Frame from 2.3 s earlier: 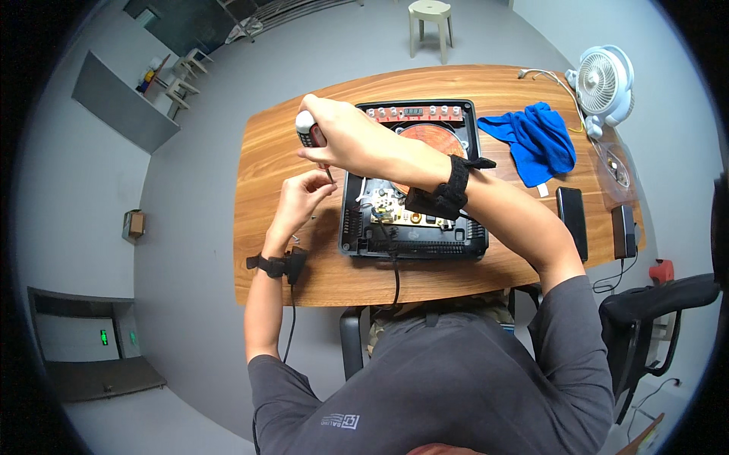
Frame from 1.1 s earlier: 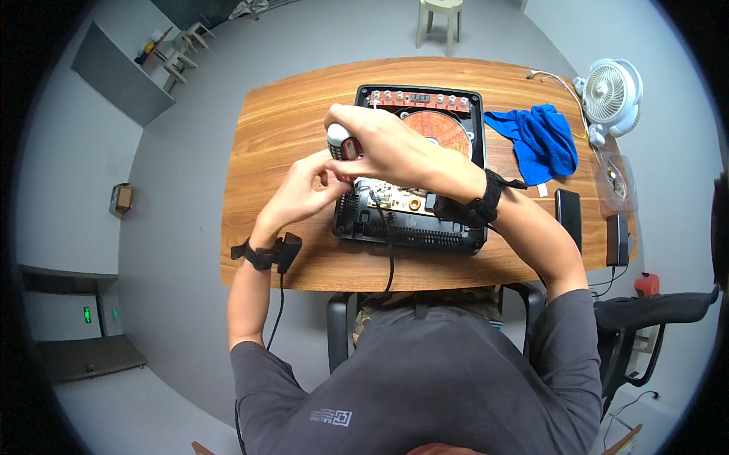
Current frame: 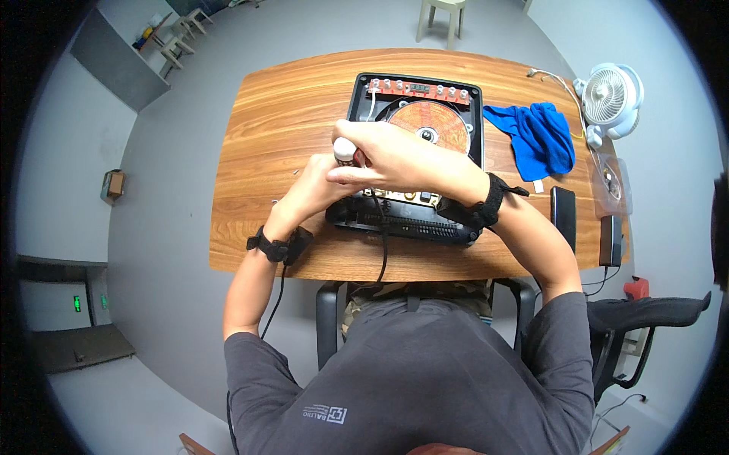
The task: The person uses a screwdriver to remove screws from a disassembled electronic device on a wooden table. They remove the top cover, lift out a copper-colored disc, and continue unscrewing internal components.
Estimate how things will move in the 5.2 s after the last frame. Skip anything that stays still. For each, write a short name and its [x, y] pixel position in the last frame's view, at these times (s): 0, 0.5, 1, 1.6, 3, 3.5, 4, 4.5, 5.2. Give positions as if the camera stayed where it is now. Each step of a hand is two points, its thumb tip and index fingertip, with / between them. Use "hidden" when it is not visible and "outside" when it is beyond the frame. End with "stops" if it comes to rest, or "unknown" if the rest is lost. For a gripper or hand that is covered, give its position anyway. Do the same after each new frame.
red and white screwdriver: [349, 157] [332, 156] [335, 145] [329, 143] [319, 163] [319, 169] [329, 168] stops
left hand: [366, 181]/[355, 169] [358, 182]/[349, 171] [356, 178]/[351, 166] [350, 177]/[344, 158] [341, 178]/[338, 169] [341, 175]/[335, 166] [354, 171]/[344, 162] [352, 176]/[340, 170] [353, 171]/[342, 163]
right hand: [333, 175]/[350, 150] [316, 167]/[336, 147] [317, 155]/[338, 138] [327, 155]/[335, 130] [317, 159]/[338, 146] [325, 162]/[326, 145] [332, 154]/[339, 140] [321, 157]/[330, 140] [327, 152]/[333, 136]

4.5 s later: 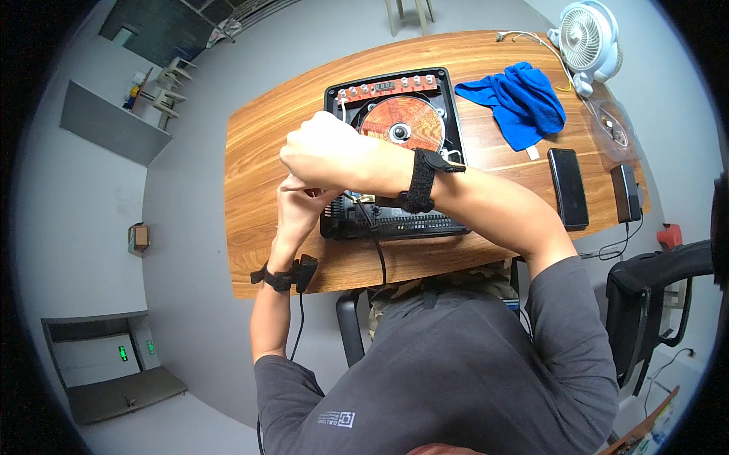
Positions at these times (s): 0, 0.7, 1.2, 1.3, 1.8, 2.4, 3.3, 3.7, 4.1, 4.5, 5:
red and white screwdriver: [312, 191] [312, 191] [311, 190] [310, 187] [304, 174] [298, 173] [303, 169] stops
right hand: [298, 180]/[304, 162] [303, 174]/[305, 159] [304, 174]/[304, 159] [303, 176]/[304, 160] [309, 179]/[312, 156] [305, 183]/[300, 155] [309, 178]/[304, 150] stops

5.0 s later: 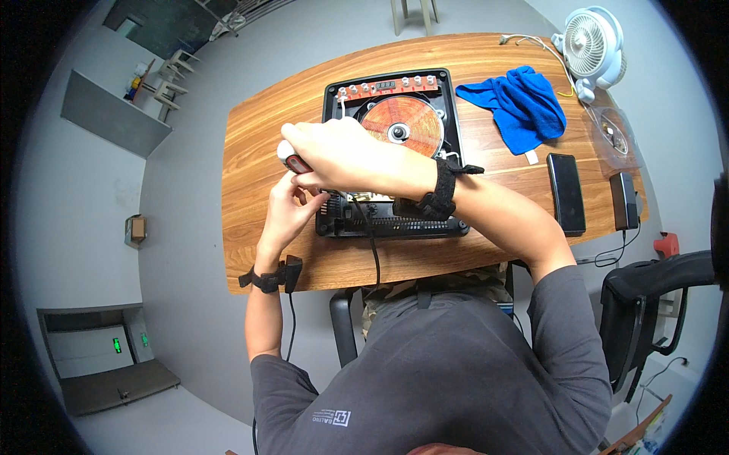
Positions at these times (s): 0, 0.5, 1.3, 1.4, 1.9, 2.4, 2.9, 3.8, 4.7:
red and white screwdriver: [297, 164] [291, 157] [305, 146] [304, 147] [311, 142] [420, 107] [489, 140] [481, 151] [473, 123]
left hand: [325, 196]/[319, 183] [323, 204]/[322, 194] [297, 192]/[295, 189] [297, 193]/[295, 189] [289, 194]/[287, 189] [313, 171]/[308, 171] [348, 175]/[345, 167] [344, 176]/[343, 172] [348, 177]/[346, 173]
right hand: [297, 176]/[303, 147] [280, 170]/[292, 136] [288, 157]/[308, 127] [288, 158]/[307, 128] [297, 153]/[313, 121] [396, 94]/[415, 69] [477, 119]/[498, 105] [467, 134]/[487, 119] [380, 181]/[368, 174]

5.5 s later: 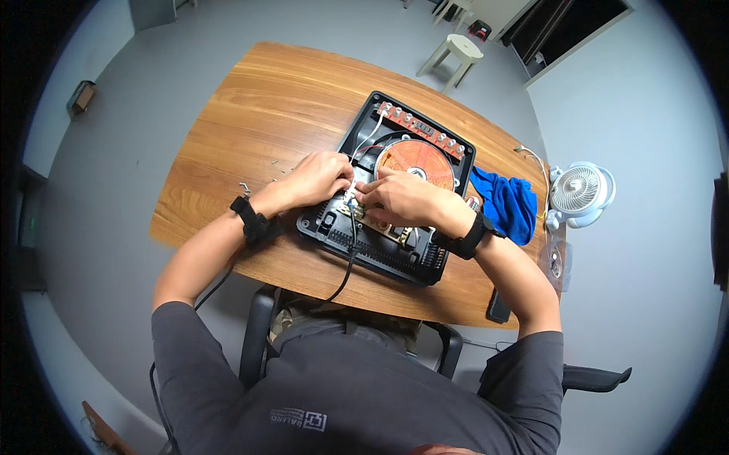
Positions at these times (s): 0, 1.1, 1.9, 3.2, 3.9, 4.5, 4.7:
left hand: [347, 184]/[346, 179] [346, 184]/[350, 175] [346, 187]/[343, 182] [336, 206]/[356, 184] [346, 214]/[369, 186] [347, 211]/[362, 189] [341, 212]/[362, 189]
right hand: [371, 218]/[368, 207] [367, 207]/[375, 203] [368, 208]/[371, 202] [384, 186]/[378, 171] [423, 152]/[423, 149] [434, 149]/[434, 152] [438, 146]/[436, 152]

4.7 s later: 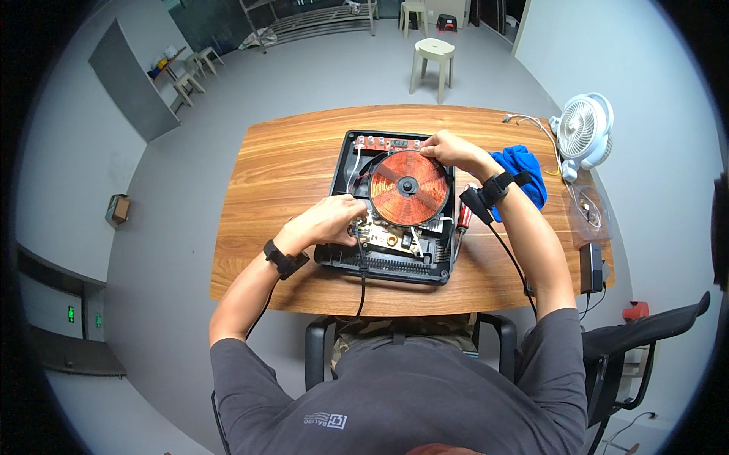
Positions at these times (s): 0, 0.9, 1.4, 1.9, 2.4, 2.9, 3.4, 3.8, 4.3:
copper coil disc: [408, 187] [333, 195] [267, 203] [271, 211] [276, 221] [281, 223] [276, 231] [286, 213] [286, 213]
circuit board: [390, 234] [324, 252] [251, 267] [254, 261] [260, 256] [261, 256] [264, 260] [293, 254] [293, 254]
black power cord: [363, 282] [313, 296] [263, 299] [262, 290] [266, 286] [265, 285] [267, 288] [290, 290] [290, 290]
left hand: [354, 239]/[363, 215] [300, 252]/[304, 221] [251, 279]/[241, 262] [260, 280]/[251, 262] [260, 279]/[255, 262] [261, 280]/[255, 261] [260, 277]/[257, 260] [248, 275]/[246, 254] [311, 221]/[312, 210]
right hand: [420, 152]/[422, 158] [355, 143]/[356, 154] [293, 162]/[295, 169] [293, 175]/[301, 182] [293, 193]/[302, 199] [299, 197]/[300, 196] [294, 196]/[299, 195] [349, 140]/[360, 144] [459, 179]/[474, 188]

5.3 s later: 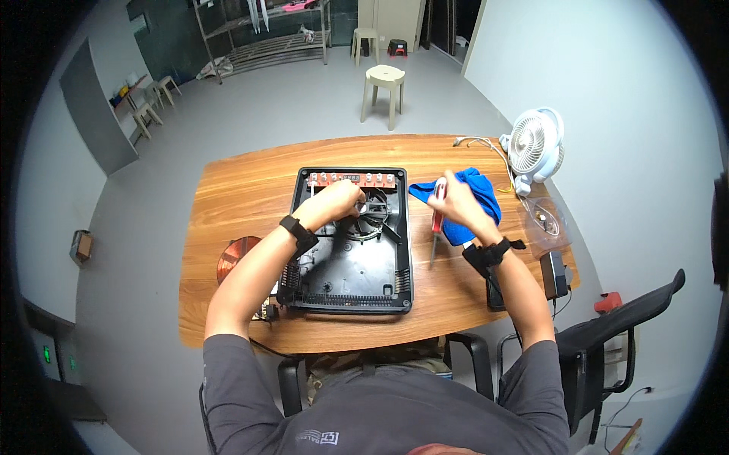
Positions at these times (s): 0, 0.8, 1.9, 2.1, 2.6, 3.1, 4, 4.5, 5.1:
red and white screwdriver: [437, 212] [388, 169] [388, 173] [390, 173] [387, 174] [393, 173] [396, 167] stops
left hand: [352, 215]/[360, 202] [352, 218]/[358, 206] [353, 219]/[359, 205] [353, 218]/[359, 205] [353, 218]/[357, 208] [351, 218]/[356, 206] [392, 189]/[389, 184] stops
right hand: [428, 196]/[440, 184] [393, 165]/[406, 150] [386, 168]/[401, 162] [385, 167]/[399, 162] [377, 169]/[385, 167] [385, 171]/[393, 158] [377, 174]/[385, 161] [384, 172]/[391, 152] [383, 167]/[393, 146]

